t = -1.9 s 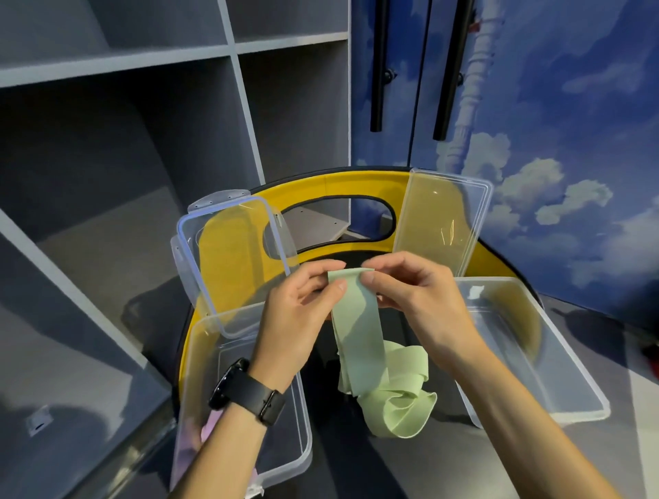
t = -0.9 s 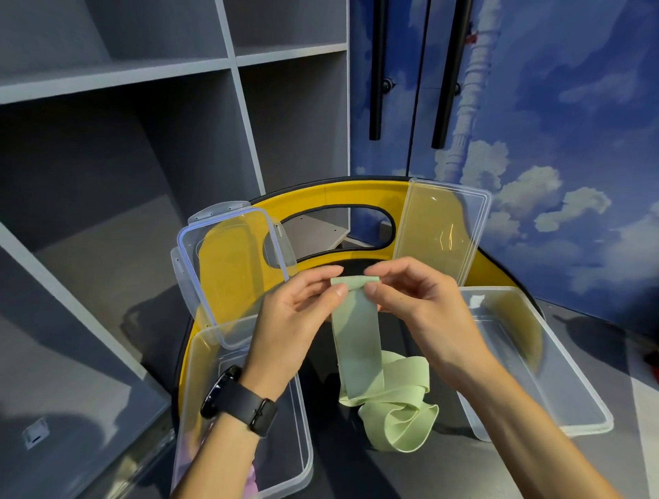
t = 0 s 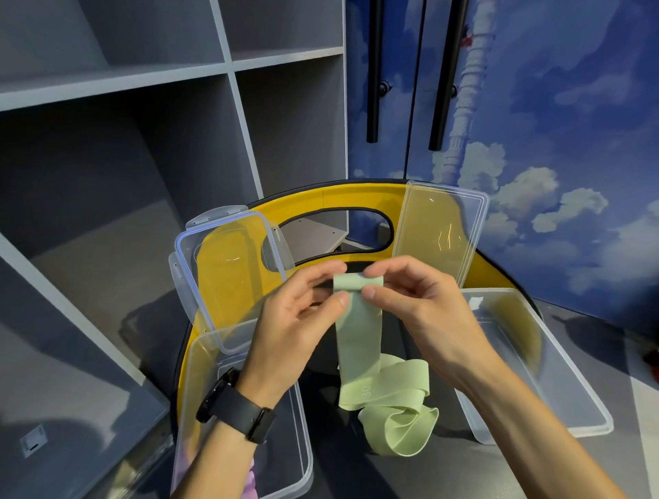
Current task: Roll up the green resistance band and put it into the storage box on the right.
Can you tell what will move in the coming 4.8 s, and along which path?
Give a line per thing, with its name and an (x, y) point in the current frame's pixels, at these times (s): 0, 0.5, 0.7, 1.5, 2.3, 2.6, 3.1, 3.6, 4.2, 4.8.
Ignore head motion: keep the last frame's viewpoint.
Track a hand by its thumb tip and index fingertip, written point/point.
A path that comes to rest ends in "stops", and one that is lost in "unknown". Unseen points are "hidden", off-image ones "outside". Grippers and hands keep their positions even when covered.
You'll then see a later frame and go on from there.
light green resistance band: (359, 325) (351, 332) (357, 322) (365, 325) (362, 316) (364, 329) (353, 338) (360, 336) (349, 336) (356, 331)
left hand: (350, 295)/(348, 265) (338, 288)/(342, 270) (344, 294)/(343, 258) (342, 296)/(341, 261) (343, 305)/(346, 287) (351, 301)/(338, 264) (343, 318)/(344, 290) (357, 319)/(359, 283) (346, 307)/(345, 285) (344, 303)/(344, 291)
right hand: (363, 291)/(364, 278) (363, 285)/(353, 269) (368, 288)/(362, 274) (368, 297)/(364, 275) (372, 281)/(363, 267) (368, 289)/(360, 271) (365, 293)/(354, 289) (365, 303)/(358, 293) (360, 313)/(357, 291) (368, 315)/(359, 287)

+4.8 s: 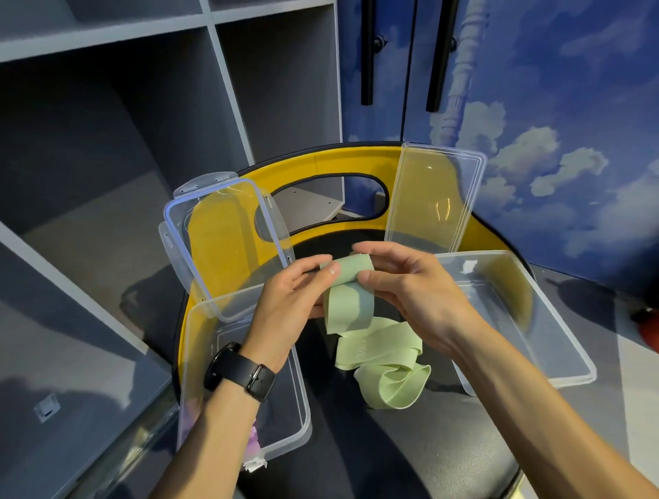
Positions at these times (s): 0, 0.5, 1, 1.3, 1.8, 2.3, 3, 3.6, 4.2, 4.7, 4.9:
light green resistance band: (349, 293) (348, 284) (347, 287) (349, 279) (353, 274) (358, 287) (407, 306) (494, 315) (482, 363) stops
left hand: (336, 266)/(337, 255) (346, 272)/(344, 244) (341, 288)/(342, 258) (337, 275)/(340, 259) (340, 278)/(339, 257) (348, 295)/(348, 270) (397, 321)/(395, 292) (412, 310)/(411, 286) (417, 317)/(417, 294) stops
right hand: (361, 278)/(351, 250) (344, 259)/(353, 246) (356, 274)/(350, 268) (360, 286)/(356, 261) (360, 277)/(359, 260) (355, 297)/(351, 278) (404, 322)/(392, 298) (493, 331)/(480, 306) (482, 374)/(472, 357) (479, 375)/(465, 356) (483, 378)/(468, 358)

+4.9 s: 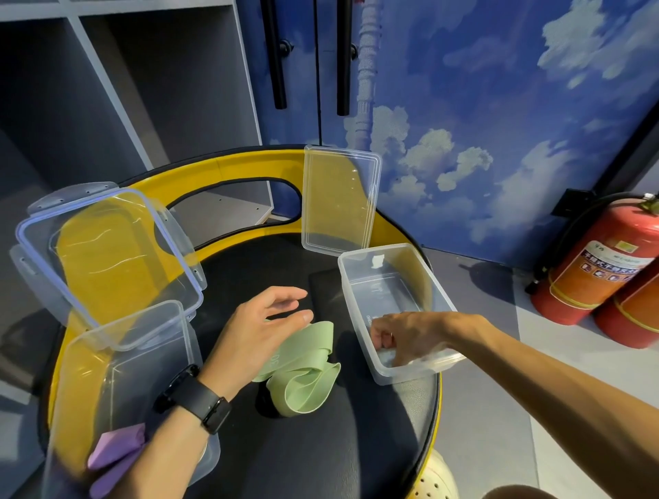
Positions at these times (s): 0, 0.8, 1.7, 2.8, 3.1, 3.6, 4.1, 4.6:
light green resistance band: (302, 349) (302, 349) (294, 353) (254, 288) (234, 243) (217, 180) (216, 180) (225, 183)
left hand: (310, 315)/(308, 294) (302, 310)/(305, 297) (239, 303)/(243, 297) (217, 228)/(227, 219) (158, 120)/(177, 112) outside outside outside
right hand: (389, 366)/(375, 349) (381, 342)/(376, 342) (256, 356)/(251, 344) (212, 231)/(231, 226) (210, 188)/(210, 187) (214, 247)/(205, 229) (236, 293)/(229, 278) (243, 291)/(239, 275)

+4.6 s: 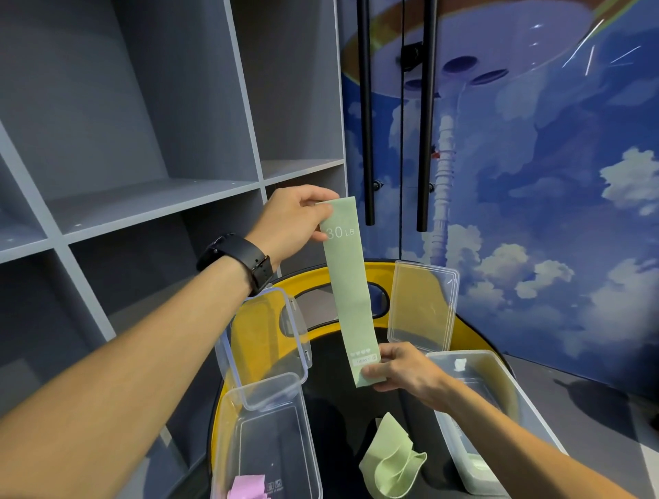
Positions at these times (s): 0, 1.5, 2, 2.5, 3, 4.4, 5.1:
light green resistance band: (351, 292) (351, 369) (349, 365) (353, 351) (351, 348) (347, 353) (344, 361)
left hand: (326, 203)/(337, 195) (341, 323)/(353, 315) (342, 323)/(347, 313) (350, 309)/(353, 295) (340, 302)/(344, 293) (340, 316)/(347, 308) (342, 324)/(347, 314)
right hand: (359, 371)/(355, 358) (363, 326)/(359, 317) (358, 328)/(356, 320) (351, 319)/(347, 303) (363, 307)/(352, 300) (359, 316)/(354, 309) (354, 329)/(353, 318)

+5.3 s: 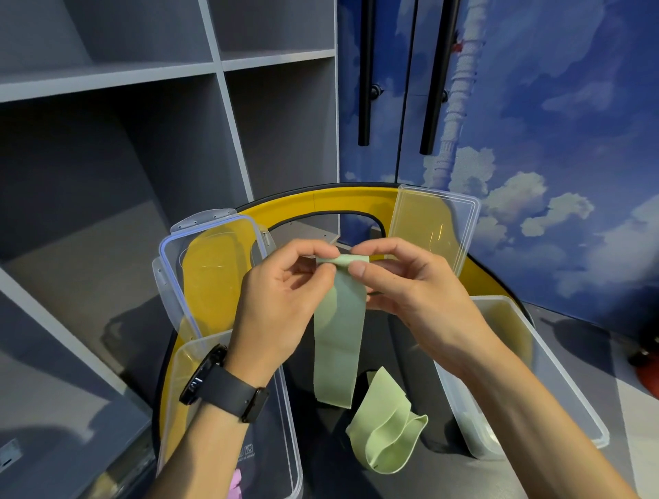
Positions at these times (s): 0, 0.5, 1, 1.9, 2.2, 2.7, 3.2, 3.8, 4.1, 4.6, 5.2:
light green resistance band: (339, 328) (353, 323) (350, 323) (356, 319) (344, 319) (350, 311) (363, 305) (354, 305) (343, 313) (350, 306) (345, 313)
left hand: (331, 265)/(341, 250) (336, 264)/(339, 237) (335, 272)/(341, 251) (342, 275)/(345, 250) (336, 279)/(342, 253) (336, 272)/(340, 248) (345, 282)/(345, 249) (338, 272)/(336, 249) (339, 283)/(336, 253) (340, 288)/(333, 247) (334, 290)/(334, 263)
right hand: (354, 269)/(351, 258) (359, 274)/(360, 258) (356, 281)/(355, 264) (361, 282)/(360, 261) (362, 267)/(353, 263) (361, 288)/(363, 264) (372, 259)/(360, 243) (365, 280)/(357, 254) (366, 269)/(358, 263) (358, 271)/(353, 251) (353, 285)/(355, 257)

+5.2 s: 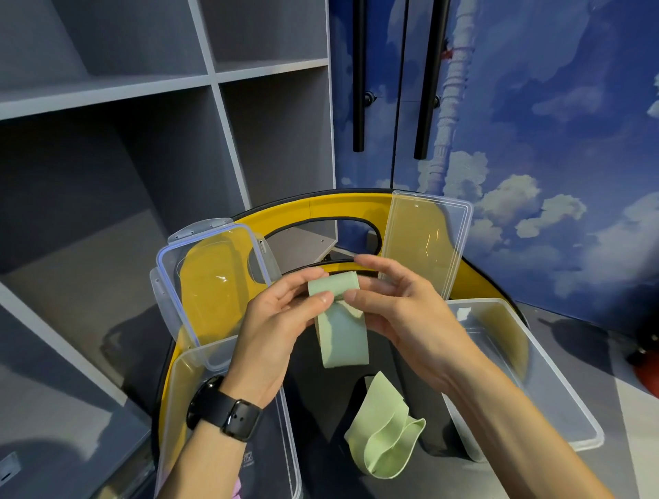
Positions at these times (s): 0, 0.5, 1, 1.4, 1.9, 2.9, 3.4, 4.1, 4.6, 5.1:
light green resistance band: (340, 319) (343, 322) (338, 320) (340, 312) (342, 308) (355, 322) (356, 325) (499, 349) (478, 372) (471, 401)
left hand: (329, 297)/(328, 271) (334, 304)/(331, 263) (326, 304)/(330, 282) (333, 304)/(334, 280) (327, 308)/(329, 285) (347, 340)/(343, 309) (353, 344)/(349, 312) (407, 344)/(410, 317) (432, 345)/(436, 326) (423, 343)/(430, 323)
right hand: (347, 292)/(349, 264) (349, 288)/(340, 275) (349, 307)/(344, 275) (354, 301)/(347, 288) (346, 308)/(345, 288) (353, 328)/(336, 306) (350, 332)/(343, 313) (493, 361)/(486, 337) (480, 384)/(469, 365) (473, 411)/(459, 390)

